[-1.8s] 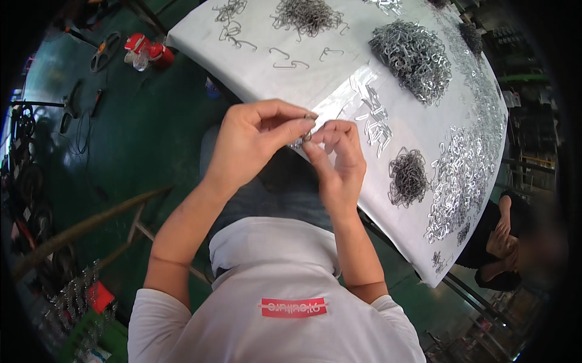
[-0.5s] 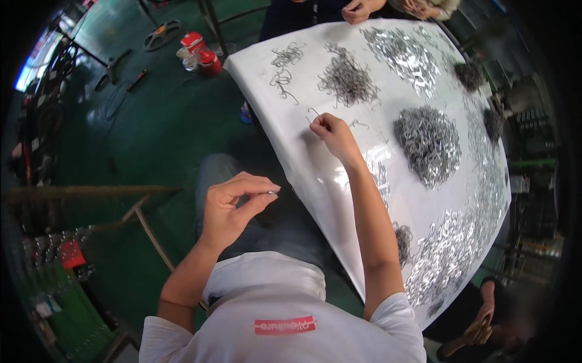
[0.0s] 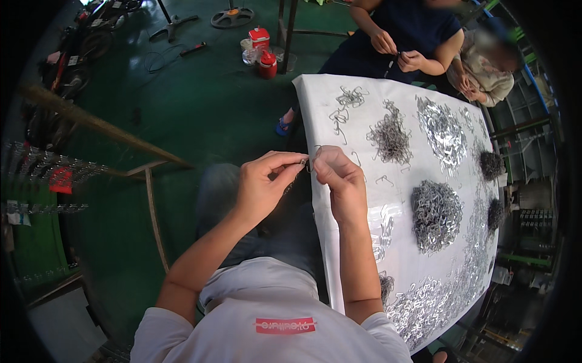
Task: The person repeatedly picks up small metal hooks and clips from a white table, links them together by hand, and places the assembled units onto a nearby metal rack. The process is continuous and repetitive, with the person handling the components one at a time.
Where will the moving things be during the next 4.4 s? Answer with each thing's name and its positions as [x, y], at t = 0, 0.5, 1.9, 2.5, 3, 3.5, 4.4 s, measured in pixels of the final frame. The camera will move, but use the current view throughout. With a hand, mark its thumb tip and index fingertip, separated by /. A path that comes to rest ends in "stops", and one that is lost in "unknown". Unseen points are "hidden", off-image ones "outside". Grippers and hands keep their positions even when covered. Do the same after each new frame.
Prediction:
chain of linked metal hooks and clips: [300, 169] [262, 100] hidden hidden hidden hidden hidden
thin wire hook: [316, 156] [264, 85] hidden hidden hidden hidden hidden
left hand: [295, 168]/[301, 157] [256, 105]/[256, 92] [219, 242]/[217, 241] [214, 237]/[212, 239] [210, 237]/[209, 238] [211, 240]/[210, 240] [214, 242]/[212, 246]
right hand: [316, 160]/[315, 162] [269, 92]/[270, 96] unknown

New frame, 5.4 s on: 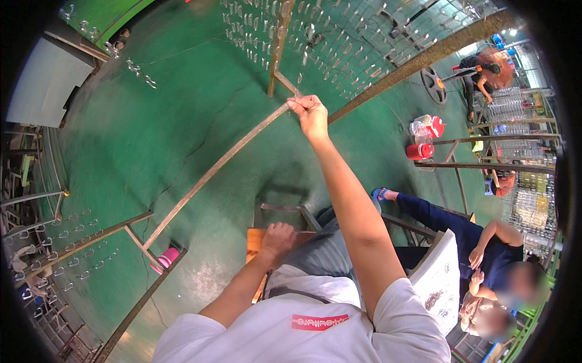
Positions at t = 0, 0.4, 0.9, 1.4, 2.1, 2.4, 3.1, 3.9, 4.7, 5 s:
chain of linked metal hooks and clips: [295, 103] [307, 117] [438, 226] [437, 326] [435, 323] [459, 304] [482, 281] [470, 259] [380, 234] [370, 233]
left hand: [295, 234]/[289, 232] [294, 234]/[288, 232] [280, 227]/[275, 224] [298, 205]/[293, 205] [421, 323]/[435, 319] [452, 303]/[460, 303] [476, 277]/[481, 279] [468, 257]/[469, 267] [375, 231]/[374, 236] [367, 229]/[367, 234]
right hand: [288, 103]/[290, 99] [302, 116]/[303, 110] [438, 232]/[441, 223] [438, 330]/[443, 324] [431, 327]/[436, 324] [459, 305]/[462, 302] [484, 281]/[488, 280] [428, 303]/[423, 308] [317, 219]/[315, 220] [310, 233]/[307, 234]

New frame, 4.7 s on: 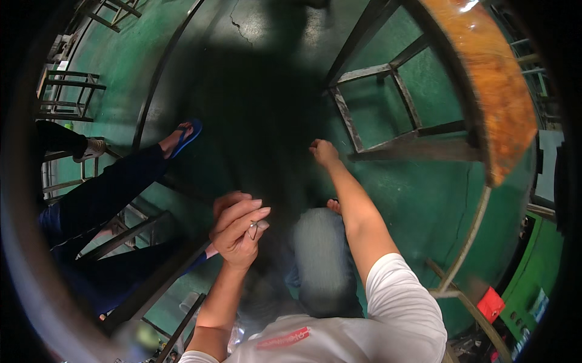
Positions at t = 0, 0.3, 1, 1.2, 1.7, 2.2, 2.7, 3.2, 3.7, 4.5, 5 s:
chain of linked metal hooks and clips: [254, 228] [254, 198] [321, 285] outside hidden hidden hidden hidden hidden hidden hidden
left hand: [273, 225]/[265, 210] [265, 203]/[259, 192] [329, 286]/[325, 285] outside unknown
right hand: [311, 151]/[312, 147] [301, 125]/[303, 120] [316, 172]/[317, 169] [337, 195]/[334, 194] [389, 147]/[390, 147] unknown

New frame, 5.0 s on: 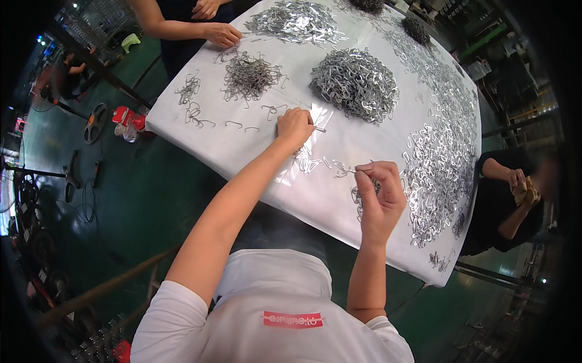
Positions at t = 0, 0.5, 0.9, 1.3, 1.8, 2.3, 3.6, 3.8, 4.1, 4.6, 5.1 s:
chain of linked metal hooks and clips: [346, 172] [290, 152] [254, 139] [237, 129] [195, 126] [196, 143] [278, 136] [285, 137] [307, 141] [335, 193] [251, 232]
thin wire hook: [269, 108] [269, 108] [269, 108] [269, 108] [269, 108] [271, 110] [285, 118] [290, 117] hidden hidden hidden
flat silver clip: [318, 129] [277, 112] [253, 111] [237, 103] hidden hidden hidden hidden hidden hidden hidden
flat silver clip: hidden hidden hidden hidden hidden hidden hidden hidden hidden [298, 129] [239, 203]
left hand: [314, 127]/[308, 123] [271, 111]/[273, 110] [245, 104]/[250, 100] [232, 104]/[235, 101] [187, 116]/[188, 108] [194, 141]/[193, 135] [275, 136]/[275, 126] [283, 137]/[283, 125] [277, 127]/[277, 115] [298, 133]/[295, 128] [237, 202]/[236, 197]
right hand: [357, 173]/[360, 171] [295, 151]/[297, 148] [255, 135]/[258, 131] [242, 126]/[246, 124] [258, 134]/[259, 129] [275, 108]/[277, 106] [292, 126]/[303, 119] [299, 125]/[310, 119] [322, 136]/[337, 131] [351, 196]/[373, 194] [260, 234]/[266, 229]

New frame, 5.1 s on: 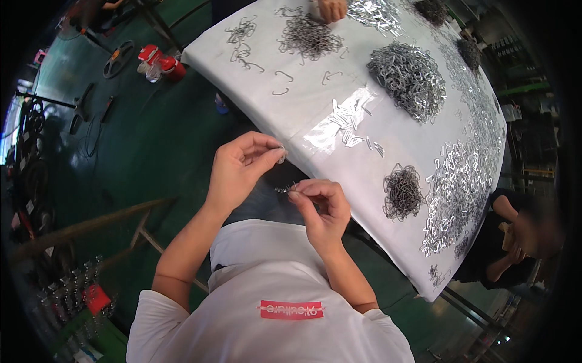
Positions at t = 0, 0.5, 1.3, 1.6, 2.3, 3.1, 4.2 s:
chain of linked metal hooks and clips: [286, 190] [266, 175] [264, 170] [274, 173] [291, 180] [309, 185] [296, 170]
flat silver clip: [281, 154] [266, 164] hidden hidden hidden hidden hidden
thin wire hook: [326, 77] [326, 77] [317, 84] [293, 144] [295, 177] hidden hidden
flat silver clip: hidden hidden hidden hidden hidden [335, 104] [296, 167]
left hand: [279, 152]/[279, 147] [261, 169]/[260, 160] [263, 173]/[262, 167] [270, 176]/[270, 170] [284, 182]/[284, 174] [329, 122]/[337, 116] [287, 172]/[290, 164]
right hand: [294, 194]/[304, 191] [269, 178]/[278, 174] [315, 85]/[320, 86] [299, 148]/[298, 149] [294, 181]/[297, 179] [311, 190]/[315, 188] [292, 182]/[300, 173]

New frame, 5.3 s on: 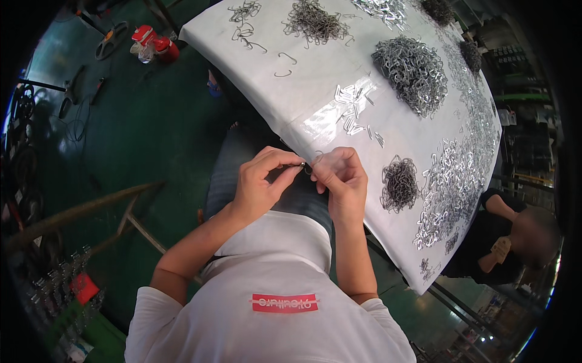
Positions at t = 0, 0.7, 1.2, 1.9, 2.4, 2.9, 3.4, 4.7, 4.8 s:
chain of linked metal hooks and clips: [303, 166] [306, 166] [301, 169] [307, 149] [291, 138] [298, 131] [297, 128] [280, 116] [280, 116]
heap of silver metal hooks: [411, 74] [411, 74] [411, 74] [411, 74] [413, 73] [428, 78] [434, 81] stops
flat silver clip: hidden hidden [333, 97] [312, 142] hidden hidden hidden hidden hidden
left hand: [294, 169]/[298, 160] [330, 100]/[333, 88] [334, 105]/[334, 96] [303, 148]/[304, 138] [288, 151]/[286, 143] [292, 144]/[291, 132] [292, 141]/[292, 127] [274, 130]/[273, 117] [275, 128]/[274, 116]
right hand: [316, 164]/[329, 155] [315, 174]/[331, 175] [310, 172]/[324, 174] [302, 160]/[314, 155] [379, 68]/[379, 51] [406, 70]/[404, 57] [404, 52]/[406, 42] [367, 1]/outside [368, 2]/outside

